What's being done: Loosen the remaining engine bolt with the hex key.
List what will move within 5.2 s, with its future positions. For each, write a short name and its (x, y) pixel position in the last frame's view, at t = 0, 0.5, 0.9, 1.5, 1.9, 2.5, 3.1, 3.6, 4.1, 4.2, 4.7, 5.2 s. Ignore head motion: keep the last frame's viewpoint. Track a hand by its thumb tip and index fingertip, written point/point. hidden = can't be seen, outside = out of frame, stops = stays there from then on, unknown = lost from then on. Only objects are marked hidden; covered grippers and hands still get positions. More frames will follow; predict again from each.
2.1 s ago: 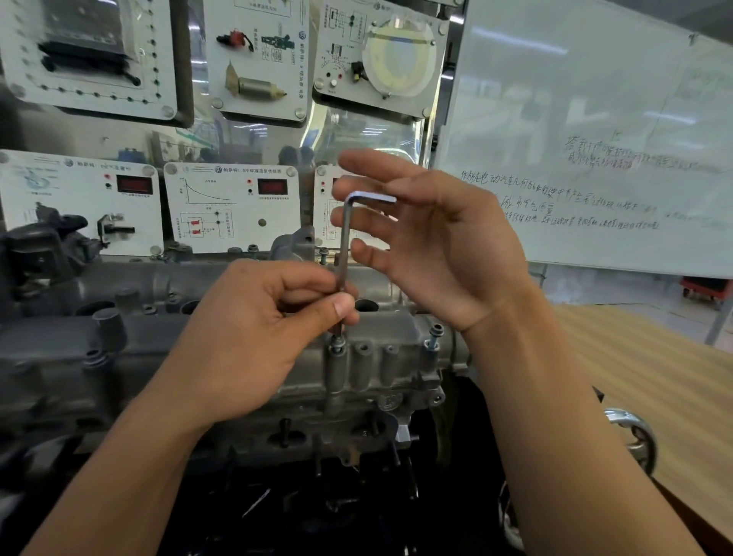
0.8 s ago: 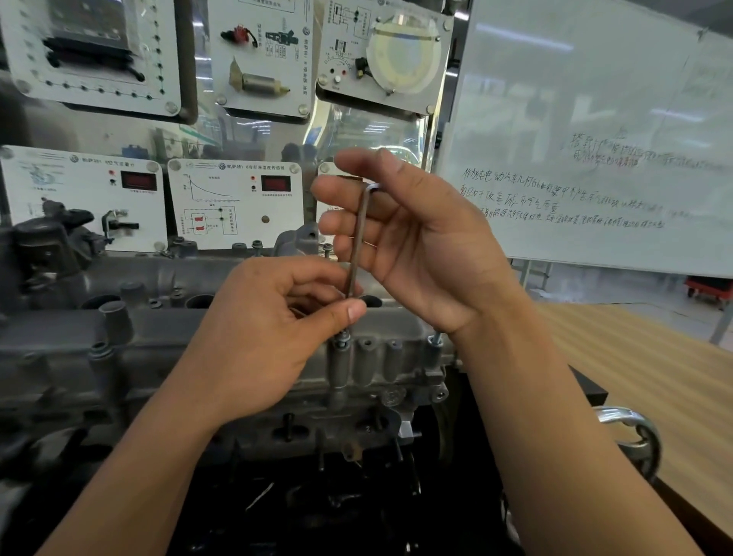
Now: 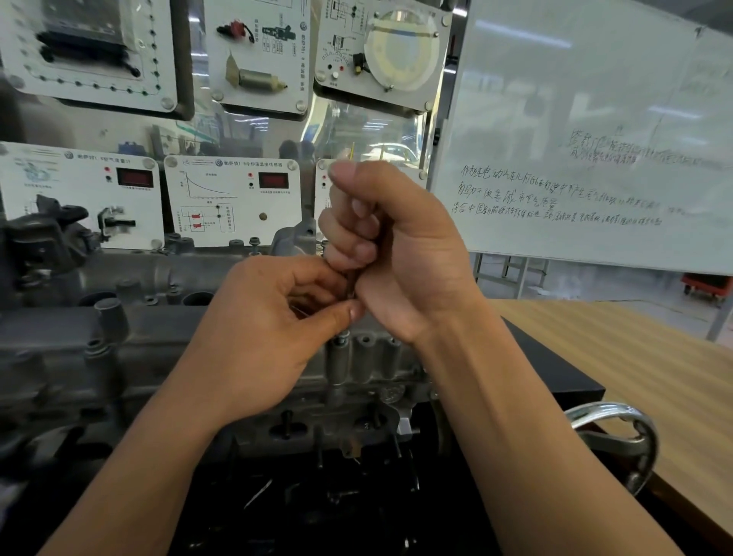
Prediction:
silver L-shaped hex key: (353, 273) (358, 237) (361, 230) (355, 260) (352, 250) (354, 233) (343, 238) (350, 236) (340, 237) (342, 236) (352, 238) (350, 233)
right hand: (332, 176)/(374, 215) (353, 160)/(326, 178) (364, 188)/(328, 168) (328, 155)/(318, 187) (340, 159)/(343, 215) (335, 169)/(333, 204) (334, 170)/(315, 171) (343, 149)/(324, 161) (339, 146)/(320, 170) (337, 141)/(321, 170) (328, 143)/(349, 195) (361, 149)/(360, 159)

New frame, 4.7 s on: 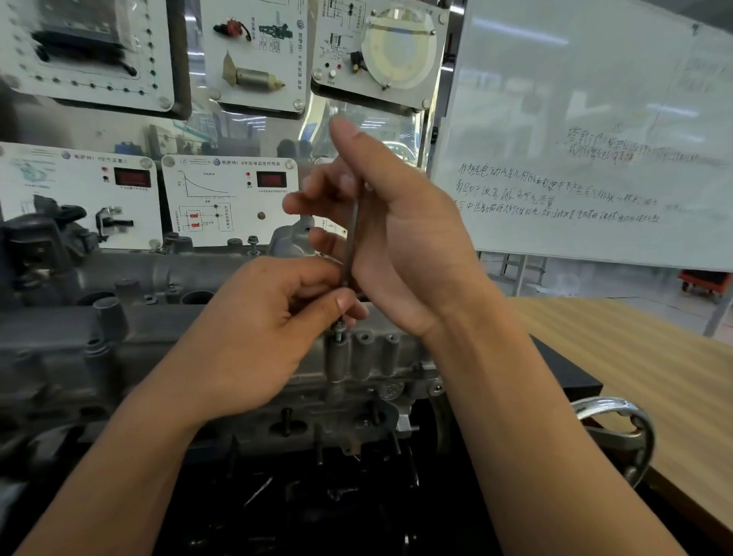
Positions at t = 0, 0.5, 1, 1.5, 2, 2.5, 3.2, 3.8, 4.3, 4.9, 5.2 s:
silver L-shaped hex key: (350, 235) (349, 231) (342, 265) (353, 239) (336, 234) (344, 239) (343, 235) (353, 241) (352, 235) (355, 244) (354, 235)
left hand: (352, 293)/(370, 307) (357, 293)/(370, 291) (355, 297)/(364, 314) (363, 291)/(373, 289) (353, 291)/(362, 294) (355, 295)/(362, 297) (356, 296)/(358, 292) (355, 297)/(361, 299) (359, 295)/(352, 303) stops
right hand: (325, 141)/(347, 193) (359, 147)/(358, 156) (302, 151)/(290, 186) (351, 183)/(345, 200) (326, 154)/(321, 167) (310, 151)/(309, 177) (347, 155)/(337, 185) (341, 132)/(345, 188) (371, 161)/(359, 158) (333, 149)/(353, 193) (374, 165)/(349, 176)

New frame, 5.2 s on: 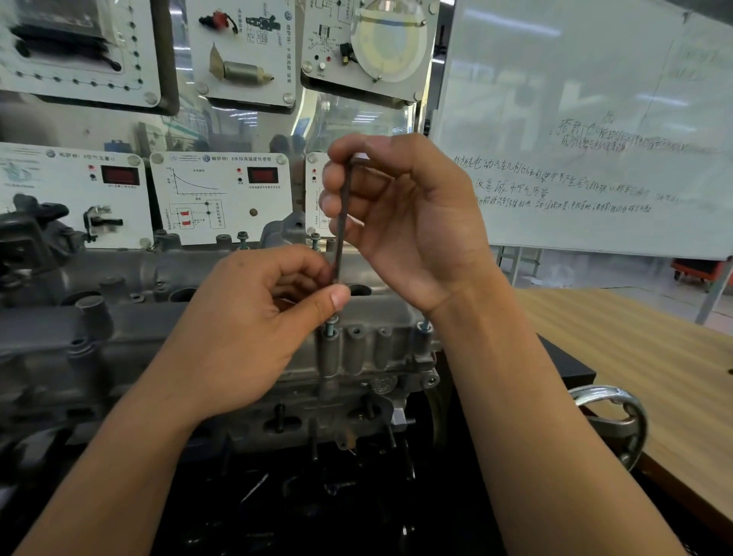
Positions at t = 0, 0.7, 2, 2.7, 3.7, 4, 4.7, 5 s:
silver L-shaped hex key: (341, 227) (332, 223) (340, 220) (343, 226) (342, 260) (344, 242) (329, 233) (337, 224)
left hand: (349, 285)/(344, 298) (350, 288)/(343, 300) (346, 292)/(341, 298) (349, 295)/(337, 304) (351, 307)/(353, 307) (350, 329)/(356, 310) (356, 325)/(345, 296) (355, 309)/(342, 284)
right hand: (359, 154)/(334, 165) (315, 125)/(291, 166) (319, 158)/(303, 148) (356, 140)/(319, 172) (334, 152)/(355, 196) (355, 147)/(337, 160) (292, 147)/(302, 169) (328, 115)/(306, 173)

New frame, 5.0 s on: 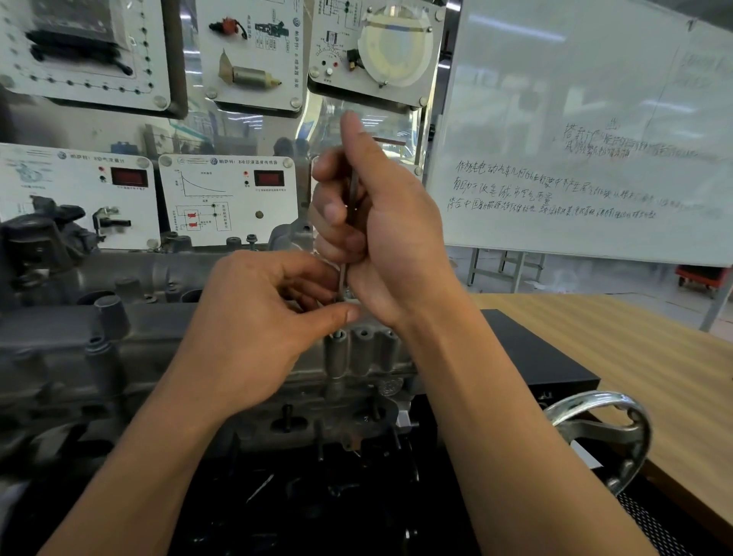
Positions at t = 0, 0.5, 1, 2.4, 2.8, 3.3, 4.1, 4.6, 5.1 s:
silver L-shaped hex key: (348, 229) (338, 291) (349, 244) (213, 240) (220, 236) (237, 243) (224, 244) (223, 235) (233, 251)
silver socket-head bolt: (339, 334) (338, 336) hidden hidden hidden hidden hidden (324, 333) (324, 333)
left hand: (364, 312)/(352, 287) (358, 317)/(353, 314) (372, 323)/(358, 304) (220, 291)/(229, 282) (229, 302)/(233, 292) (236, 292)/(250, 307) (243, 288)/(237, 298) (246, 282)/(264, 269) (238, 280)/(259, 278)
right hand: (342, 124)/(320, 180) (330, 129)/(346, 221) (385, 96)/(372, 177) (199, 140)/(140, 204) (264, 139)/(190, 194) (233, 155)/(220, 197) (169, 167)/(175, 179) (247, 143)/(189, 139) (200, 138)/(197, 171)

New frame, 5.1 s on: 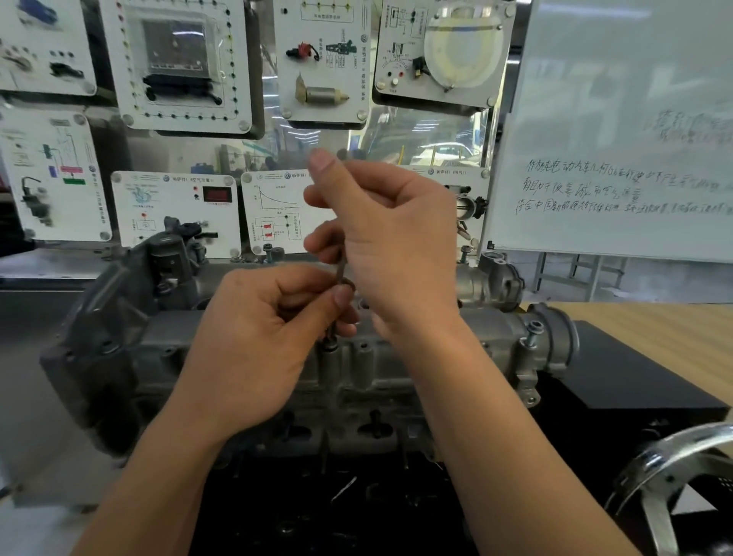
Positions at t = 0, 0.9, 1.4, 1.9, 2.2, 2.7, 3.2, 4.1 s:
silver L-shaped hex key: (341, 264) (349, 242) (340, 248) (346, 253) (332, 259) (335, 251) (336, 263) (332, 251)
left hand: (344, 290)/(360, 288) (352, 291)/(355, 294) (350, 295)/(342, 290) (346, 305)/(348, 296) (351, 300)/(339, 294) (346, 302)/(354, 298) (349, 305)/(354, 309) (342, 288)/(352, 297)
right hand: (317, 161)/(314, 191) (355, 152)/(334, 209) (372, 141)/(323, 178) (338, 186)/(319, 180) (312, 175)/(292, 191) (314, 176)/(322, 218) (343, 149)/(317, 189) (329, 160)/(320, 205)

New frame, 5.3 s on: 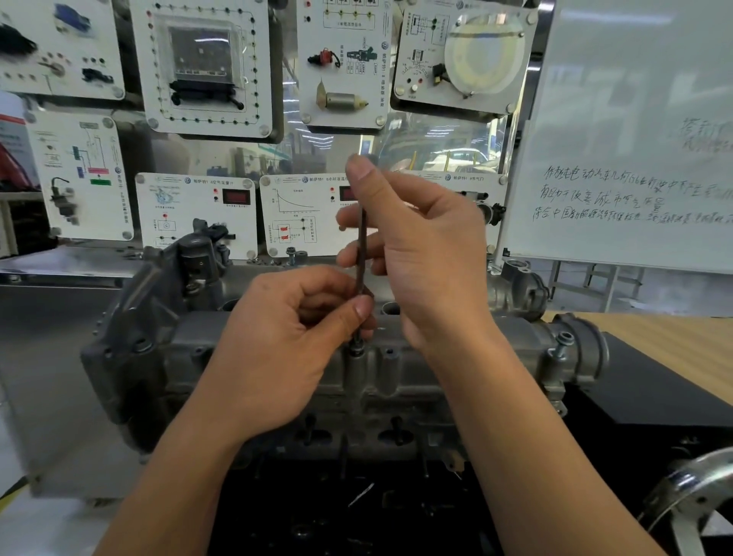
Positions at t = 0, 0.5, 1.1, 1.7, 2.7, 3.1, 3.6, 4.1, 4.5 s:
silver L-shaped hex key: (362, 252) (375, 255) (371, 251) (362, 246) (369, 255) (372, 251) (374, 257) (370, 253) (367, 269)
left hand: (368, 303)/(377, 303) (378, 305)/(389, 291) (381, 291)/(390, 285) (370, 289)/(380, 284) (379, 295)/(393, 285) (383, 296)/(389, 282) (385, 297)/(385, 288) (383, 297)/(384, 295) (384, 298)/(393, 288)
right hand: (350, 166)/(346, 195) (346, 180)/(373, 223) (387, 155)/(364, 173) (375, 165)/(361, 183) (377, 160)/(348, 174) (363, 152)/(337, 189) (388, 191)/(357, 194) (374, 160)/(353, 172) (343, 166)/(328, 187)

